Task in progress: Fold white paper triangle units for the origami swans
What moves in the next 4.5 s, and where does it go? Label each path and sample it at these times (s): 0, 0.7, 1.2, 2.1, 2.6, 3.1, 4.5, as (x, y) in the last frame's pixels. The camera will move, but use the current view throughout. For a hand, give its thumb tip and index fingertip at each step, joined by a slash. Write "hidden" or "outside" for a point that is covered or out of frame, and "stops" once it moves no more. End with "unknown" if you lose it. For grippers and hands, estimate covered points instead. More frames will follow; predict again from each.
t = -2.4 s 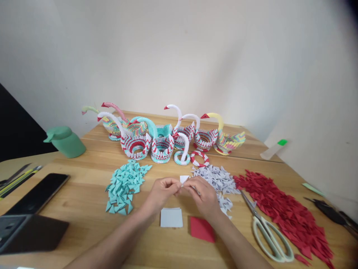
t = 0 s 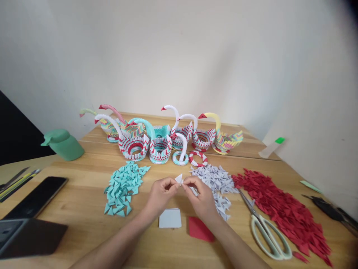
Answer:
small folded white paper piece: (179, 179) (180, 181) (182, 181) (182, 184) (183, 183) (182, 186) (180, 186)
right hand: (186, 184)/(184, 185) (185, 186)/(182, 185) (185, 184)/(187, 182) (185, 186)/(183, 182) (186, 185)/(183, 176) (184, 186)/(181, 187) (184, 185)/(182, 190)

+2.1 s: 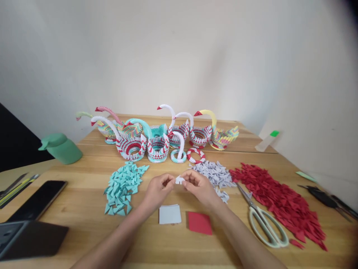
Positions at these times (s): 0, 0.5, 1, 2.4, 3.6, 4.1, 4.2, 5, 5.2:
right hand: (183, 182)/(181, 179) (184, 181)/(180, 172) (182, 182)/(179, 183) (182, 181)/(180, 186) (182, 182)/(179, 179) (183, 180)/(180, 174) (184, 179)/(180, 173) (182, 179)/(180, 179) (183, 178)/(181, 178)

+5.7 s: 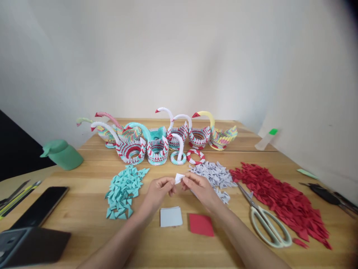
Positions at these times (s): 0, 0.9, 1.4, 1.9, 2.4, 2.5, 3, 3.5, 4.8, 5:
left hand: (176, 180)/(176, 190) (175, 183)/(174, 192) (177, 185)/(178, 192) (181, 186)/(179, 191) (181, 186)/(178, 191) (181, 187)/(178, 191) (177, 184)/(175, 189) stops
right hand: (185, 178)/(181, 183) (183, 181)/(180, 175) (183, 183)/(178, 177) (184, 182)/(179, 177) (184, 183)/(178, 179) (183, 184)/(178, 180) (183, 185)/(176, 184) (183, 185)/(177, 184) (184, 179)/(184, 185) (184, 180)/(185, 187)

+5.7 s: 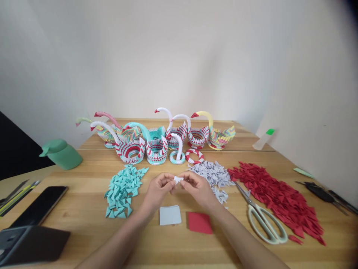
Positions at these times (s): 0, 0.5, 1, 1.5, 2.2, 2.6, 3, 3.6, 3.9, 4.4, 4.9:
left hand: (177, 181)/(175, 180) (176, 185)/(177, 181) (175, 182)/(177, 185) (175, 184)/(179, 182) (173, 184)/(174, 179) (174, 182)/(172, 178) (174, 183)/(174, 178) (175, 185)/(177, 178) (174, 186)/(177, 177) (178, 184)/(182, 180) (175, 181)/(178, 183)

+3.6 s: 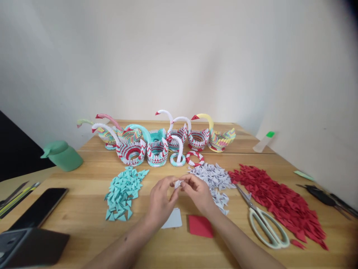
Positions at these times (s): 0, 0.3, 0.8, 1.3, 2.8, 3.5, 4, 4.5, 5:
left hand: (175, 188)/(178, 180) (175, 188)/(178, 179) (178, 186)/(182, 183) (176, 183)/(178, 185) stops

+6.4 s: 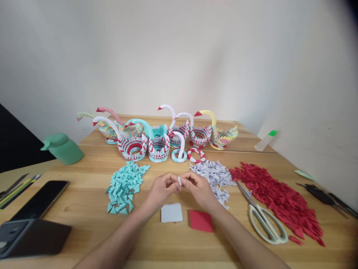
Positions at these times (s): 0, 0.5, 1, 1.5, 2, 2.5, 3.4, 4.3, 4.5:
left hand: (181, 184)/(179, 185) (184, 181)/(181, 183) (184, 182)/(179, 183) (178, 178)/(178, 183) (180, 178)/(178, 176) (183, 180)/(182, 180) (179, 178)/(180, 183) (180, 181)/(181, 181) (179, 181)/(180, 184)
right hand: (182, 179)/(181, 183) (184, 177)/(182, 179) (183, 178)/(181, 178) (185, 181)/(178, 181) (185, 178)/(181, 173) (185, 178)/(180, 178) (187, 182)/(178, 181) (183, 180)/(181, 182) (184, 180)/(182, 183)

